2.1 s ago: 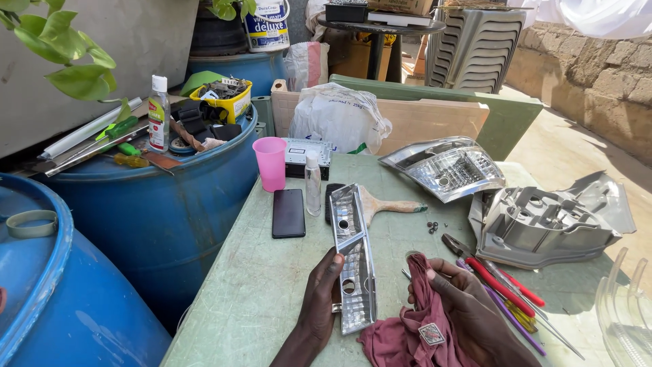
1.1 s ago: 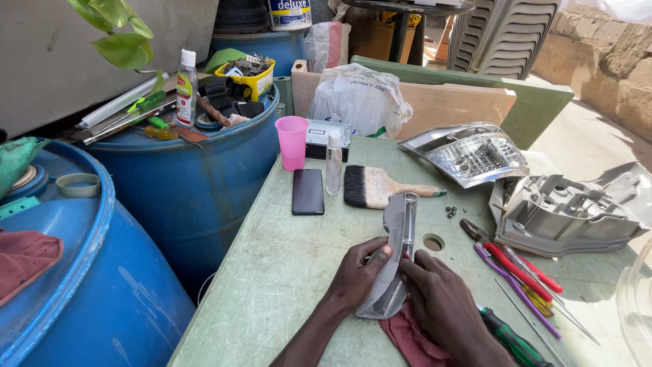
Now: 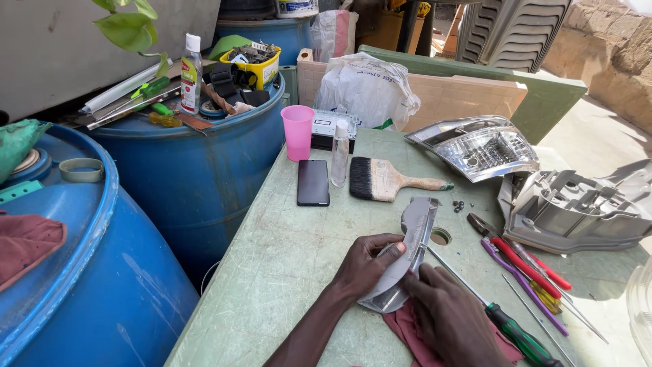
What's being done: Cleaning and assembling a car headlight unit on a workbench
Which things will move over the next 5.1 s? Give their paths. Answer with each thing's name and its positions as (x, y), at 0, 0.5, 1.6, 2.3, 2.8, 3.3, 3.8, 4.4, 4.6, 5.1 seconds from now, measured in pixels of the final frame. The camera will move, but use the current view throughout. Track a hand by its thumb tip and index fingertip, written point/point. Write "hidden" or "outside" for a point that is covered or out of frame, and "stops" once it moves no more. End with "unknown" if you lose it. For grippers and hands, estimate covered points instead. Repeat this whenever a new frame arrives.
long chrome reflector insert: (405, 257) (408, 258) (406, 229) (392, 238) (385, 234) (386, 239) (386, 240) (389, 241) stops
maroon cleaning cloth: (413, 331) (412, 331) (434, 298) stops
clear bottle with white cap: (339, 155) (339, 155) (339, 155) (339, 154) (453, 193) (443, 243) (439, 243) (469, 231) (464, 214) (450, 206)
left hand: (406, 245)/(412, 240) (407, 247)/(411, 240) (399, 237)/(402, 232) (388, 233)/(390, 245) (377, 222)/(388, 226) (376, 229)/(388, 225) (375, 230)/(381, 222) (381, 232)/(391, 223) (383, 235)/(400, 230) (381, 234)/(399, 230)
right hand: (409, 297)/(398, 287) (402, 324)/(389, 310) (433, 184)/(429, 182) (334, 157)/(334, 114) (434, 188)/(419, 156) (429, 252)/(420, 222) (426, 252)/(419, 223) (441, 227)/(440, 204) (438, 210)/(441, 189) (435, 213)/(430, 185)

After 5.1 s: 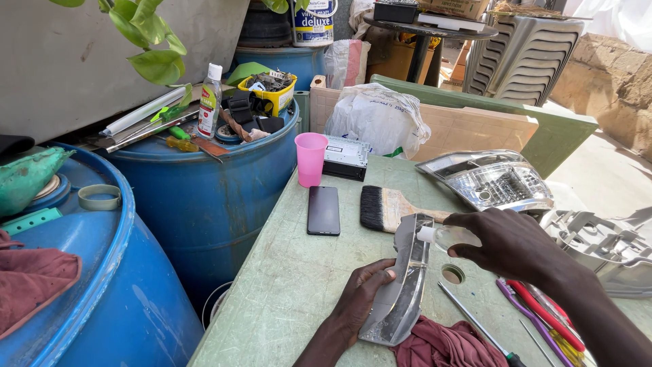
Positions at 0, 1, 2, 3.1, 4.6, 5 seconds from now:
long chrome reflector insert: (403, 279) (402, 278) (358, 258) (385, 264) (386, 263) (378, 267)
clear bottle with white cap: (464, 245) (474, 245) (480, 279) (451, 276) (410, 285) (425, 285)
left hand: (393, 273)/(411, 268) (392, 264)/(406, 263) (306, 237)/(336, 215) (328, 239)/(346, 246) (332, 248)/(359, 250) (331, 248)/(356, 249)
right hand: (448, 252)/(443, 222) (453, 252)/(451, 224) (464, 268)/(463, 237) (436, 283)/(442, 257) (398, 291)/(399, 262) (410, 277)/(415, 249)

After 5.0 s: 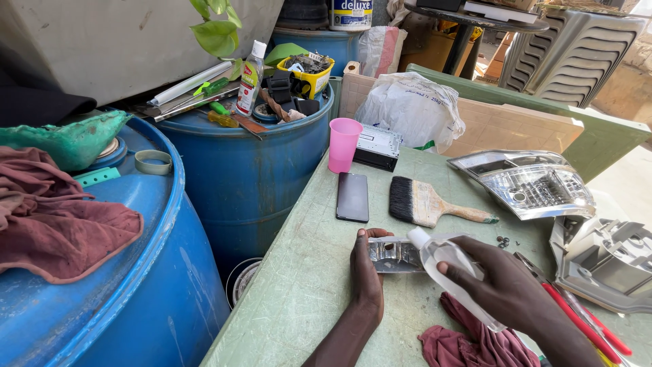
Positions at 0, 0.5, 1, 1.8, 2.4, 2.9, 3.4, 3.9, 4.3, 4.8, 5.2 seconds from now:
long chrome reflector insert: (405, 255) (402, 254) (412, 252) (411, 251) (419, 267) (460, 318) outside outside outside stops
maroon cleaning cloth: (477, 342) (477, 342) (477, 342) (477, 342) outside outside outside outside outside outside outside
clear bottle with white cap: (455, 275) (447, 237) (391, 167) (396, 177) stops
left hand: (360, 232)/(385, 236) (359, 231)/(386, 236) (357, 231)/(383, 234) (356, 231)/(381, 232) (364, 244)/(382, 247) (401, 314)/(403, 296) outside/(442, 347) outside/(436, 348) outside/(433, 349) stops
right hand: (441, 266)/(446, 240) (446, 221)/(455, 175) (383, 156)/(391, 129) (374, 157)/(406, 115) (477, 318)/(477, 316) outside/(466, 353) outside outside outside outside outside

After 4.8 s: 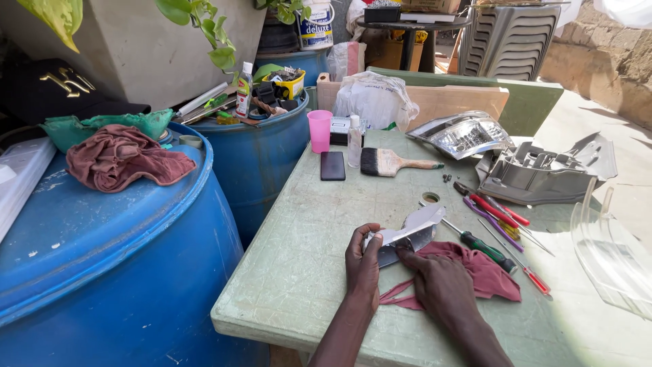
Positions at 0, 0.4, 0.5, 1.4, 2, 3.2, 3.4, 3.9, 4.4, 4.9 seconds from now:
long chrome reflector insert: (405, 236) (405, 236) (405, 237) (408, 232) (412, 231) (412, 236) (413, 244) (393, 252) (407, 247) (408, 247)
maroon cleaning cloth: (467, 271) (461, 274) (449, 279) (445, 283) (442, 295) (443, 302) (450, 301) (447, 295) (431, 291) (421, 297)
left hand: (379, 237)/(380, 228) (379, 237)/(378, 228) (377, 236)/(376, 229) (363, 238)/(371, 231) (363, 238)/(371, 228) (366, 243)/(374, 232) (372, 245)/(381, 232) (374, 241)/(365, 244) (405, 245)/(384, 250) (403, 245)/(382, 253)
right hand: (417, 269)/(399, 249) (402, 272)/(387, 252) (381, 282)/(374, 273) (376, 287)/(361, 264) (375, 296)/(362, 258) (374, 298)/(361, 261) (407, 315)/(375, 279) (466, 271)/(449, 243) (435, 268)/(424, 249) (421, 281)/(398, 261)

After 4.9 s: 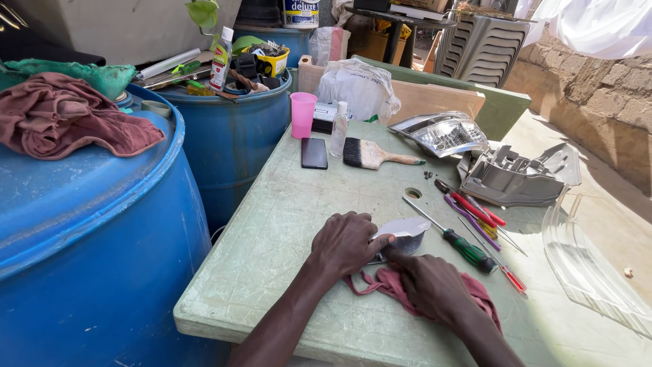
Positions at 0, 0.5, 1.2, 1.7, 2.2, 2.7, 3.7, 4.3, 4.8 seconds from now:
maroon cleaning cloth: (407, 291) (399, 301) (406, 305) (424, 289) (415, 294) (413, 310) (395, 297) (392, 300) (391, 304)
left hand: (392, 236)/(367, 244) (393, 238)/(368, 245) (395, 238)/(365, 247) (393, 236)/(369, 243) (393, 233)/(373, 241) (393, 233)/(375, 241) (391, 230)/(379, 235) (391, 226)/(369, 240) (392, 226)/(362, 244)
right hand: (406, 274)/(382, 252) (402, 280)/(381, 253) (422, 274)/(400, 248) (435, 251)/(425, 232) (432, 257)/(418, 234) (398, 269)/(381, 248) (389, 233)/(389, 258) (384, 260)/(384, 232) (402, 273)/(381, 242)

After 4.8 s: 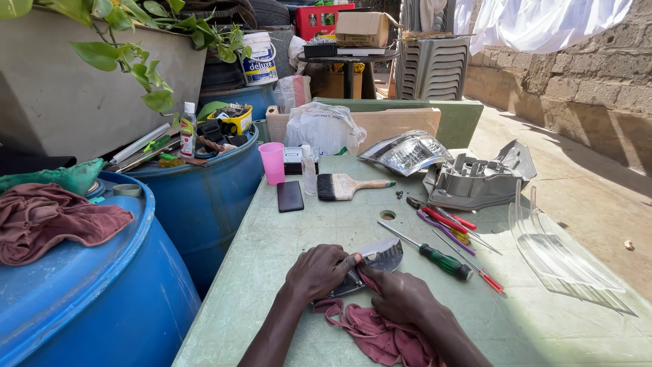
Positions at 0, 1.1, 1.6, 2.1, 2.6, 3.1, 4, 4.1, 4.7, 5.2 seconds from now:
long chrome reflector insert: (362, 267) (362, 266) (357, 267) (356, 235) (351, 244) (368, 264) stops
maroon cleaning cloth: (379, 330) (362, 340) (370, 333) (377, 322) (388, 324) (390, 343) (392, 354) (392, 352) (384, 346) (386, 354)
left hand: (361, 254)/(339, 277) (354, 249)/(337, 272) (354, 246)/(328, 265) (343, 289)/(355, 300) (346, 228)/(357, 242) (376, 242)/(354, 263) (380, 244)/(363, 263) (380, 241)/(364, 259) (378, 239)/(363, 253) (383, 242)/(365, 257)
right hand: (383, 297)/(360, 270) (356, 302)/(353, 280) (383, 287)/(373, 281) (379, 255)/(390, 275) (397, 274)/(388, 261) (386, 289)/(371, 269) (384, 290)/(365, 274) (369, 292)/(370, 286) (366, 275)/(364, 271) (375, 293)/(364, 288)

